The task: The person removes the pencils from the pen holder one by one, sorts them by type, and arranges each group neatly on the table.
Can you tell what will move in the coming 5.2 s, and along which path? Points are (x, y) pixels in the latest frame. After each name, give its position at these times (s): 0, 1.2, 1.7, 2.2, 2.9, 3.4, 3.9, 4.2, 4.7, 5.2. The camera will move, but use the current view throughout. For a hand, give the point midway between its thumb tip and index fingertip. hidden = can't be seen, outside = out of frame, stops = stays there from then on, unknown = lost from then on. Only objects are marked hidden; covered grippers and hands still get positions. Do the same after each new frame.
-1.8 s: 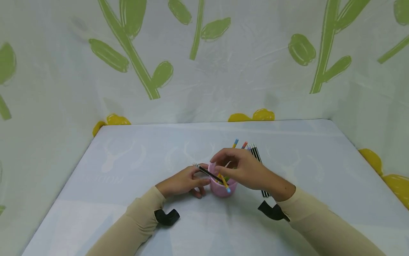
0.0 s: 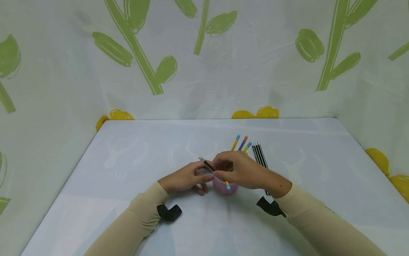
black striped pencil: (211, 168) (238, 150) (261, 137) (273, 133) (275, 137) (274, 143) (271, 154) (271, 162) (272, 166) (272, 166)
right hand: (211, 174) (238, 148) (261, 133) (272, 123) (272, 127) (268, 132) (265, 144) (265, 150) (264, 154) (264, 155)

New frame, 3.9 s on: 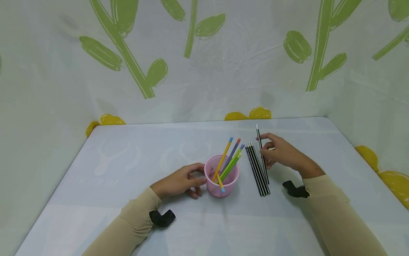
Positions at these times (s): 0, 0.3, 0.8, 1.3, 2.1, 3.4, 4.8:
black striped pencil: (262, 154) (263, 163) (263, 167) stops
lime green pencil with purple eraser: (232, 163) (232, 163) (232, 163) (232, 163) (232, 163) (230, 163) (241, 143)
right hand: (258, 145) (257, 151) (257, 155) (257, 156) (245, 151) (236, 160) (261, 131)

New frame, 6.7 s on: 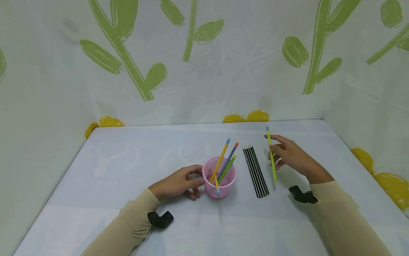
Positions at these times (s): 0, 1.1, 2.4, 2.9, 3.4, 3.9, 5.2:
lime green pencil with purple eraser: (272, 155) (277, 165) stops
right hand: (266, 141) (272, 156) (273, 157) (269, 152) (260, 149) (246, 150) (218, 187)

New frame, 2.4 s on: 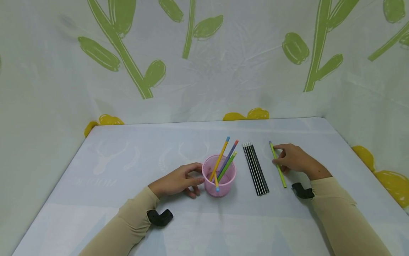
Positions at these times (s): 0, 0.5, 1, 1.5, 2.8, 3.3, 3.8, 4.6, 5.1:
yellow pencil with blue eraser: (216, 181) (216, 181) (216, 181) (216, 181) (216, 181) (217, 184) (217, 185) (221, 180) (230, 165)
right hand: (273, 156) (269, 150) (260, 147) (246, 148) (217, 185) (216, 188) (216, 189) (217, 184) (232, 164)

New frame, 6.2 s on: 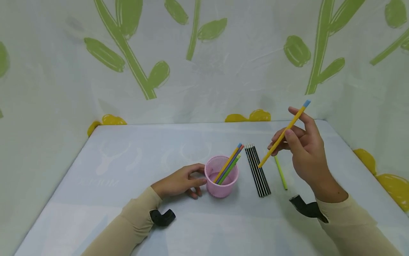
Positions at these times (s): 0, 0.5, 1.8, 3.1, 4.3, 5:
yellow pencil with blue eraser: (284, 134) (282, 139) (282, 157) (283, 165) (282, 167) (280, 158)
right hand: (286, 120) (282, 125) (277, 149) (276, 158) (272, 155) (254, 151)

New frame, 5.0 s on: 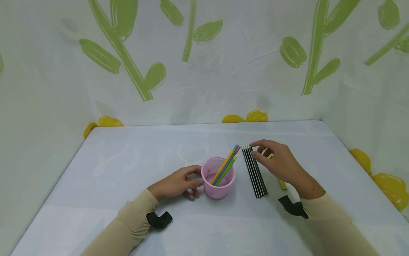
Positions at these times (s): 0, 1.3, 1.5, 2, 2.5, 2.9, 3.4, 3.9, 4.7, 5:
short green pencil with pale eraser: (227, 171) (227, 170) (227, 170) (229, 169) (240, 161) (253, 151) (272, 145) (272, 148) (279, 147) (279, 152)
right hand: (250, 151) (232, 166) (232, 166) (236, 164) (248, 149) (265, 138) (275, 127) (273, 129) (276, 136) (275, 143)

